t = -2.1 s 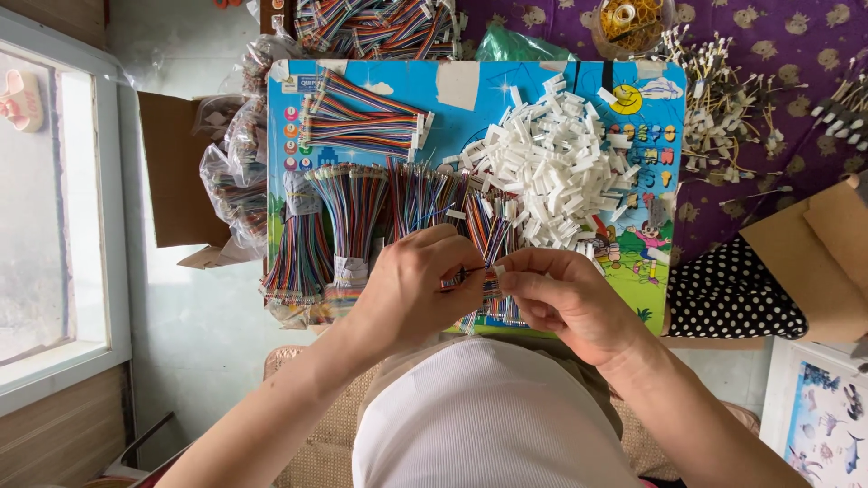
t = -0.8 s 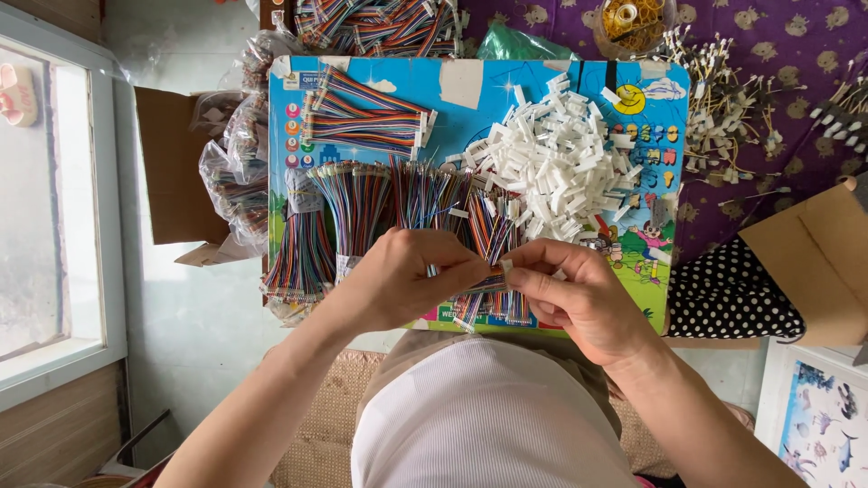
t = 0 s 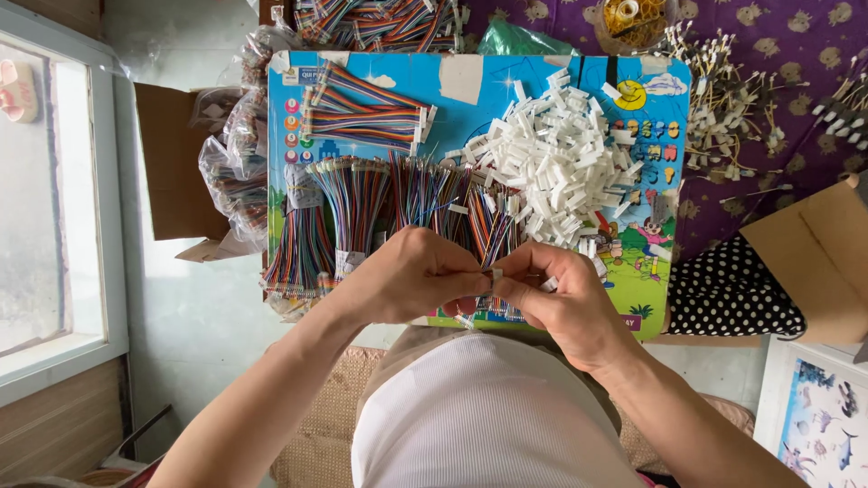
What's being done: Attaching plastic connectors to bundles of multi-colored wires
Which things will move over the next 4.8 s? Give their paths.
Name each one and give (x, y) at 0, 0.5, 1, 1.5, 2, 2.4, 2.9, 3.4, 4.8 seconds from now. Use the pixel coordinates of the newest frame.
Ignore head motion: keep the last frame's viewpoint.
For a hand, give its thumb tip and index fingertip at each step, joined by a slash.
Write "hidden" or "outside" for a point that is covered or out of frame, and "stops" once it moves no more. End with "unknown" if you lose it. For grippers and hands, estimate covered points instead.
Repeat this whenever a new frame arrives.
multi-colored ribbon cable with white connector: (464, 285) (458, 290) (466, 290) (467, 280) (471, 272) (470, 267) (464, 254) (379, 136) (370, 127)
left hand: (487, 281)/(479, 306) (479, 265)/(478, 280) (493, 271)/(473, 291) (481, 282)/(478, 298) (487, 276)/(479, 289) (488, 270)/(480, 284) (480, 256)/(484, 274) (391, 130)/(400, 130) (514, 308)/(530, 292)
right hand: (495, 288)/(494, 282) (501, 281)/(494, 278) (503, 289)/(499, 283) (510, 283)/(505, 278) (506, 275)/(502, 268) (510, 268)/(502, 256) (510, 257)/(503, 247) (538, 258)/(526, 257) (516, 319)/(539, 336)

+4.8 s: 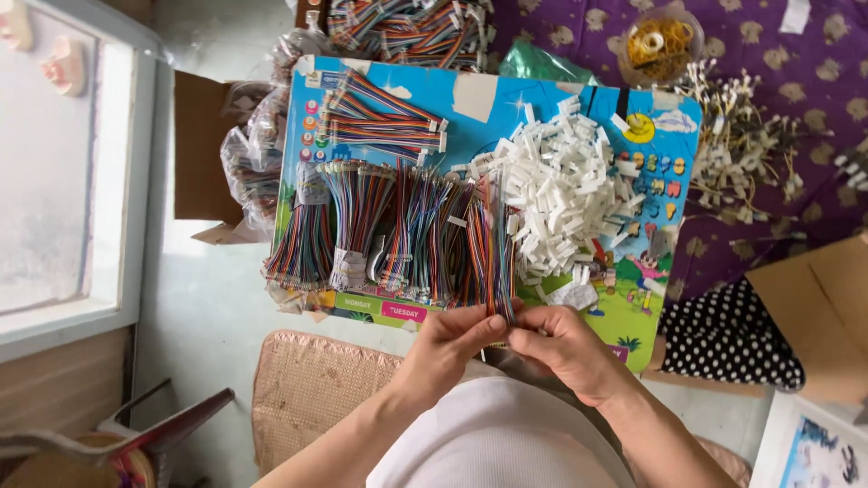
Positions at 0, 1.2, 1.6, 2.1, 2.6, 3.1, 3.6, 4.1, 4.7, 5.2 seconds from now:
multi-colored ribbon cable: (496, 251) (509, 281) (507, 342) (493, 348) (484, 336) (472, 323) (476, 341) (484, 330) (454, 335) (455, 333)
small white plastic connector: hidden hidden hidden hidden hidden (521, 258) (528, 291) (537, 312) (528, 298) (528, 296)
left hand: (501, 325)/(520, 310) (502, 222)/(520, 212) (557, 283)/(554, 306) (530, 288)/(523, 314) (535, 288)/(534, 299) (501, 271)/(510, 275) (519, 313)/(524, 313) (526, 334)/(531, 333) (511, 324)/(510, 325) (512, 317)/(510, 320)
right hand: (505, 336)/(526, 355) (533, 342)/(517, 346) (526, 254)/(517, 269) (540, 246)/(517, 281) (530, 248)/(524, 258) (549, 257)/(499, 238) (533, 287)/(525, 275) (521, 304)/(511, 299) (542, 300)/(526, 293) (541, 299)/(525, 291)

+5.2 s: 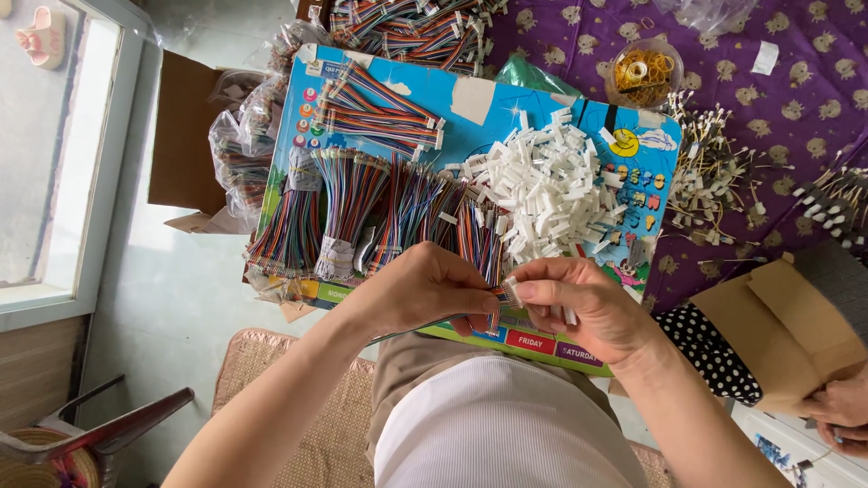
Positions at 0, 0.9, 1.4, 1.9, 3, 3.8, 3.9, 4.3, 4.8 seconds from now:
multi-colored ribbon cable: (437, 320) (434, 326) (454, 310) (462, 301) (462, 291) (421, 269) (420, 263) (432, 272) (458, 283)
small white plastic connector: (513, 290) (509, 302) (503, 287) (506, 288) (495, 283) (505, 272) (505, 272) (506, 275) (504, 284)
left hand: (497, 306)/(494, 310) (492, 320)/(492, 319) (497, 303)/(493, 314) (483, 299)/(488, 320) (483, 298)/(476, 320) (485, 290)/(474, 298) (479, 284)/(465, 292) (484, 277)/(487, 263) (485, 288)/(479, 311)
right hand: (524, 293)/(509, 285) (516, 306)/(508, 303) (507, 293)/(502, 289) (504, 291)/(495, 286) (496, 295)/(487, 285) (506, 277)/(498, 270) (505, 278)/(497, 272) (506, 281)/(499, 273) (496, 291)/(488, 287)

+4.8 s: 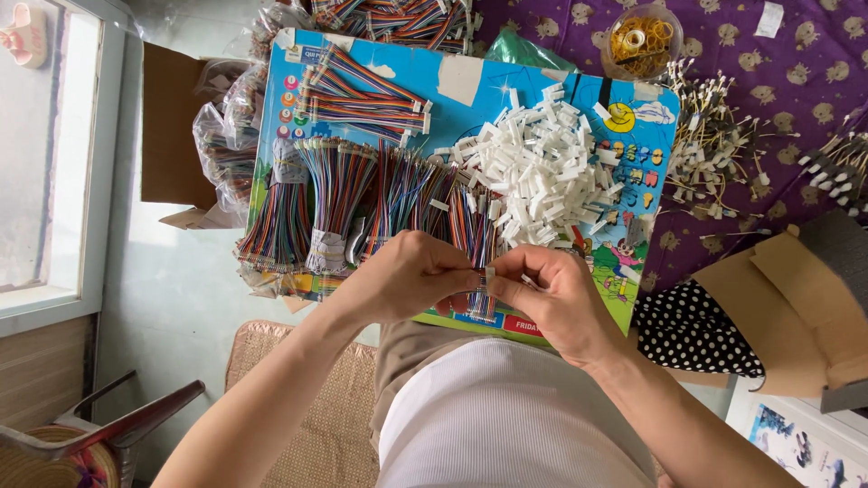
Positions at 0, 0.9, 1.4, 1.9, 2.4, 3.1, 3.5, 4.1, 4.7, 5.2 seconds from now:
multi-colored ribbon cable: (441, 278) (445, 268) (368, 120) (354, 131) stops
multi-colored ribbon cable: hidden hidden (488, 252) (470, 257) (490, 216) (468, 218) (469, 265) (474, 306) stops
small white plastic connector: (490, 277) (486, 267) (415, 130) stops
left hand: (475, 279)/(469, 303) (475, 268)/(470, 291) (408, 136)/(418, 118) (472, 285)/(509, 281) (502, 294)/(502, 319) (476, 209)/(491, 214) (480, 201)/(495, 215) (516, 269)/(511, 295) (518, 277)/(507, 302) (524, 273)/(521, 295)
right hand: (486, 281)/(479, 277) (487, 273)/(481, 265) (481, 316)/(505, 335) (488, 320)/(497, 340) (493, 297)/(490, 333) (484, 302)/(510, 353) (493, 325)/(479, 343) (525, 234)/(505, 234) (522, 237)/(505, 247) (532, 230)/(516, 245)

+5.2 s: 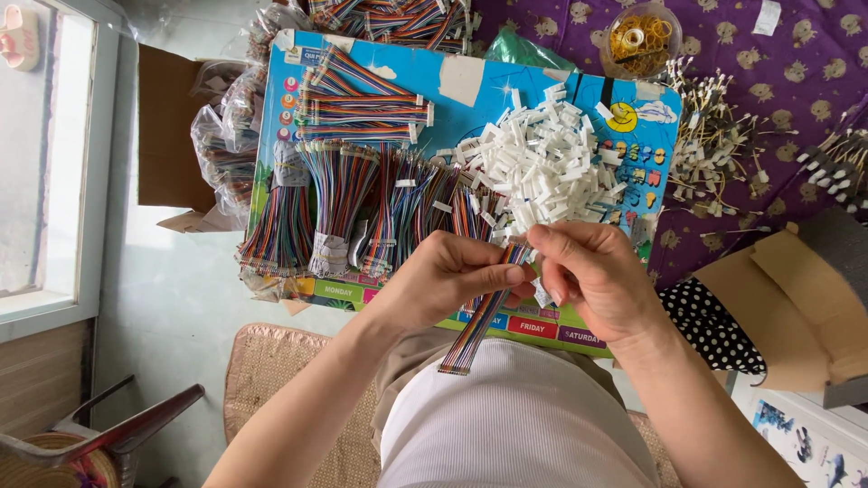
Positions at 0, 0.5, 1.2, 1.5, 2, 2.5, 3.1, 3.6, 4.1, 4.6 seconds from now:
multi-colored ribbon cable: (484, 310) (484, 319) (468, 304) (468, 298) (476, 284) (463, 286) (476, 312) (472, 319) (441, 321) (439, 320)
small white plastic connector: hidden hidden hidden hidden hidden hidden (514, 281) (525, 312) (515, 298) (511, 295)
left hand: (532, 275)/(529, 296) (534, 281)/(511, 311) (520, 256)/(525, 274) (517, 252)/(525, 265) (520, 254)/(530, 269) (498, 251)/(509, 263) (512, 318)/(515, 326) (511, 325)/(513, 337) (496, 315)/(494, 324) (491, 313)/(495, 320)
right hand: (538, 230)/(521, 245) (523, 230)/(504, 245) (540, 220)/(536, 293) (541, 222)/(530, 278) (522, 231)/(504, 238) (541, 257)/(522, 216) (523, 282)/(513, 256) (512, 304)/(494, 293) (529, 299)/(512, 288) (524, 297)/(508, 286)

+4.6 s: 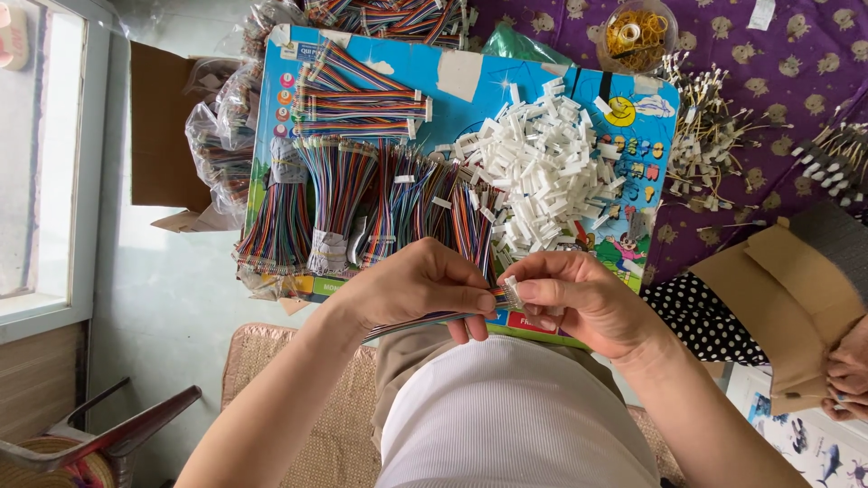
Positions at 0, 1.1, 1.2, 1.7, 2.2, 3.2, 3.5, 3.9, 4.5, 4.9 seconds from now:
multi-colored ribbon cable: (441, 316) (436, 312) (436, 313) (435, 312) (437, 311) (441, 310) (441, 308) (456, 299) (446, 305) (459, 288)
small white plastic connector: (513, 290) (508, 288) (506, 288) (506, 290) (507, 289) (514, 289) (507, 277) (520, 274) (508, 287) (509, 276)
left hand: (493, 308)/(498, 314) (491, 306)/(493, 309) (488, 306)/(491, 309) (491, 309)/(496, 309) (492, 309)/(496, 311) (502, 308)/(501, 312) (499, 294)/(500, 301) (505, 281)/(510, 301) (495, 294)/(505, 307) (494, 282)/(490, 305)
right hand: (526, 291)/(509, 281) (517, 289)/(504, 280) (513, 289)/(501, 282) (514, 290)/(506, 283) (513, 288)/(503, 281) (515, 291)/(505, 283) (511, 279)/(501, 276) (524, 275)/(517, 271) (508, 291)/(500, 294) (509, 280)/(501, 276)

